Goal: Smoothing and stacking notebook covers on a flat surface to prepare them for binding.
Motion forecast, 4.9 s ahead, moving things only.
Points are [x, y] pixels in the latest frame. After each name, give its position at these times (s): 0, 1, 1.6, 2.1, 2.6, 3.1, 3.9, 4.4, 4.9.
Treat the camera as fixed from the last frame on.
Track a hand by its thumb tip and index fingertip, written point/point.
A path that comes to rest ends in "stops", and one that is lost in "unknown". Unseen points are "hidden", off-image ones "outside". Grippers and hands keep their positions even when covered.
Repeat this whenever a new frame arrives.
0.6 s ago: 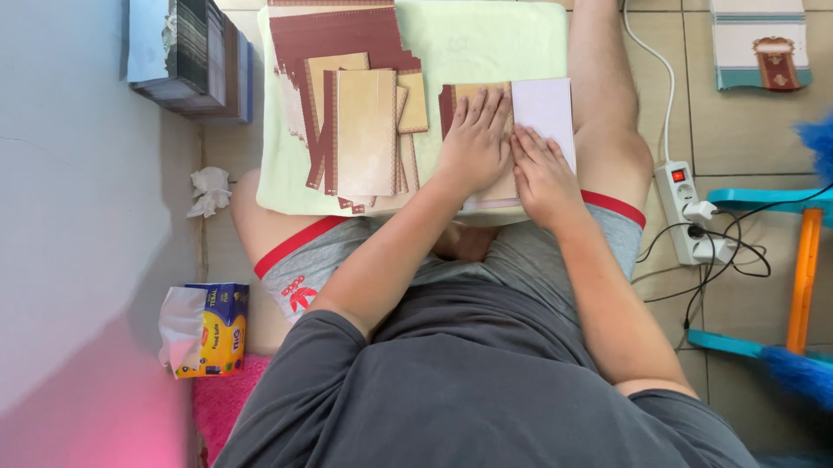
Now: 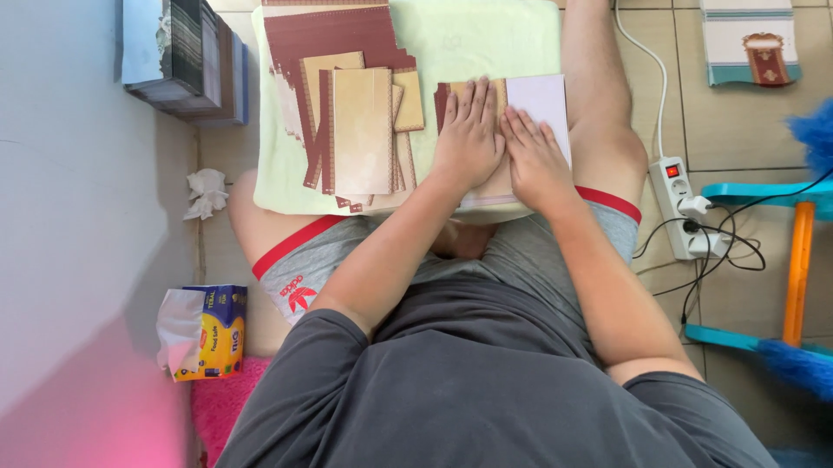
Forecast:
tan and maroon paper cover: [480, 138] [483, 141] [483, 140] [482, 139] [483, 138] [485, 136] [382, 123] [369, 133] [369, 133]
tan and maroon paper cover: [536, 110] [536, 110] [536, 110] [536, 110] [536, 110] [536, 110] [536, 110] [536, 110] [514, 139]
left hand: [499, 132]/[487, 85] [508, 121]/[499, 77] [506, 116]/[491, 76] [504, 110]/[489, 73] [504, 115]/[491, 72] [506, 110]/[493, 70] [408, 166]/[431, 136] [501, 179]/[516, 137] [517, 172]/[521, 126]
right hand: [508, 152]/[504, 118] [512, 152]/[514, 119] [516, 168]/[513, 130] [508, 117]/[507, 81] [516, 159]/[512, 124] [518, 167]/[522, 131] [526, 173]/[524, 143] [527, 171]/[524, 140] [549, 167]/[573, 136]

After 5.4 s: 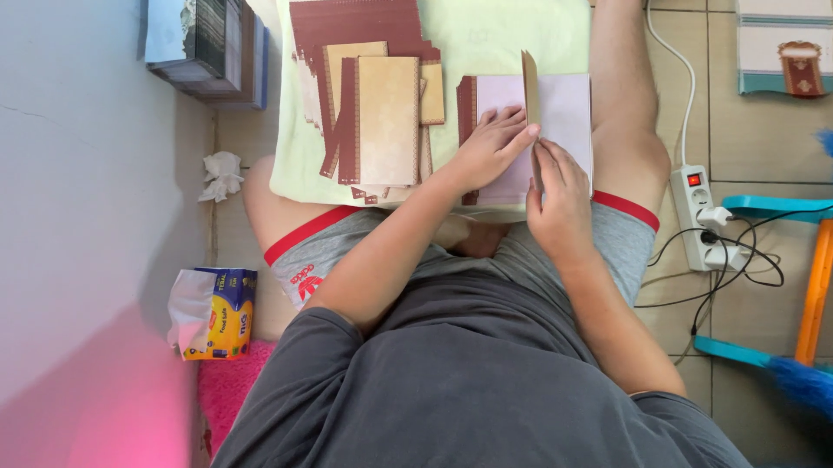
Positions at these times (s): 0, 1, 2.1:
tan and maroon paper cover: [526, 130] [507, 136] [505, 140]
left hand: [538, 131]/[542, 121] [524, 129]/[527, 92] [523, 118]/[513, 78]
right hand: [532, 179]/[534, 144] [539, 183]/[528, 150] [532, 144]/[527, 109]

